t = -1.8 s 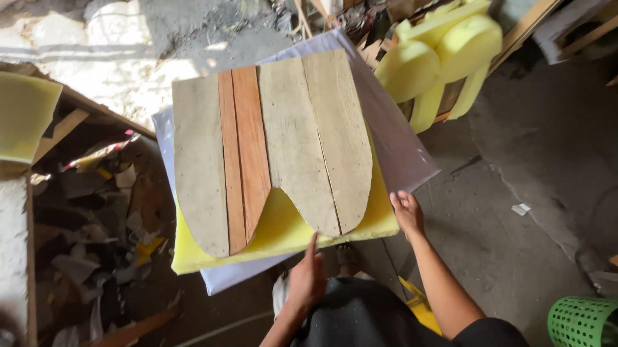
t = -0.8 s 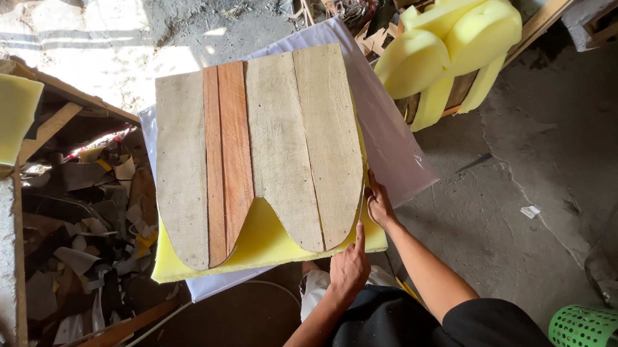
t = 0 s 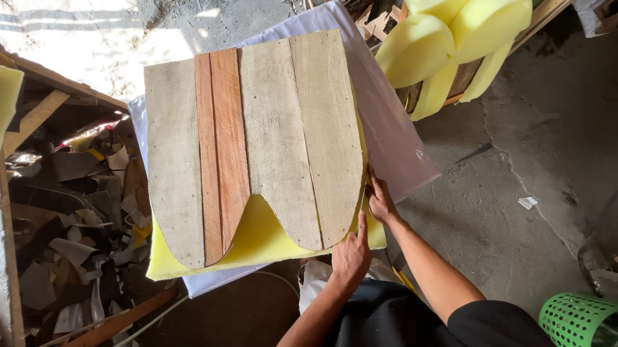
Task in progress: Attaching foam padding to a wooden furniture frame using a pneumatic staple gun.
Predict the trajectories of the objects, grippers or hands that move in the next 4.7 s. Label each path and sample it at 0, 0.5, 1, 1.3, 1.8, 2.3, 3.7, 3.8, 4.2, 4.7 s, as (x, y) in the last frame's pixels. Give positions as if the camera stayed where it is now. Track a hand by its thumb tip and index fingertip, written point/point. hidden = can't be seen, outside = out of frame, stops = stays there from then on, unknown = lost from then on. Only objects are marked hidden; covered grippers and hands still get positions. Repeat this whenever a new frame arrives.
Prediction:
long thin knife: (363, 196) (363, 193) (365, 187) (360, 204) (359, 198) (358, 205) (350, 224) stops
left hand: (356, 245)/(361, 213) (359, 241)/(362, 211) (357, 238)/(362, 208) (355, 257)/(355, 224) (353, 242)/(356, 214) (350, 251)/(353, 220) (339, 282)/(341, 249) (346, 269)/(347, 237) (337, 284)/(340, 250) (334, 286)/(337, 254)
right hand: (367, 189)/(370, 170) (368, 192)/(371, 176) (371, 192)/(372, 174) (372, 191)/(374, 181) (372, 190)/(375, 178) (372, 188)/(374, 187) (375, 188)/(385, 186) (377, 188)/(372, 180) (377, 185)/(375, 186) (377, 184)/(379, 181)

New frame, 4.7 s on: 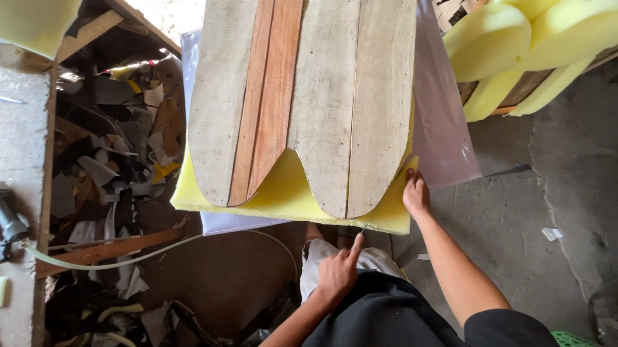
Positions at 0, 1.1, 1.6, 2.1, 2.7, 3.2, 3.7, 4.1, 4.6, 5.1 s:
long thin knife: (377, 207) (369, 219) (374, 217) (308, 195) (204, 160) (195, 170) (188, 178) (207, 181) (211, 191) (208, 184)
triangular yellow foam piece: (395, 208) (397, 207) (401, 213) (436, 218) (272, 202) outside stops
left hand: (349, 263)/(359, 233) (357, 248)/(358, 243) (345, 248)/(347, 246) (271, 306)/(274, 300) (245, 231)/(234, 225) outside (193, 209)/(193, 202) (212, 208)/(213, 206) (217, 219)/(218, 219) (220, 215)/(218, 212)
right hand: (414, 174)/(416, 173) (406, 190)/(413, 191) (412, 194)/(428, 196) (458, 201)/(456, 200) (267, 200)/(272, 180) (207, 179)/(229, 156) (204, 146)/(196, 141) (206, 148)/(197, 141) (200, 146)/(196, 144) (208, 153)/(204, 161)

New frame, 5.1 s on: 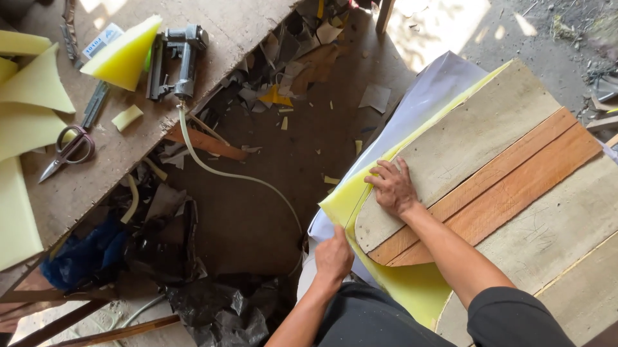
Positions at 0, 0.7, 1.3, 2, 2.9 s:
long thin knife: (355, 207) (348, 220) (355, 206) (342, 226) hidden
left hand: (343, 242)/(343, 238) (329, 261)/(331, 256) (340, 244)/(343, 230) (325, 262)/(324, 257) (319, 263)/(318, 254)
right hand: (377, 180)/(365, 180) (380, 183)/(365, 170) (383, 182)/(365, 168) (380, 181)/(365, 168) (387, 175)/(372, 165)

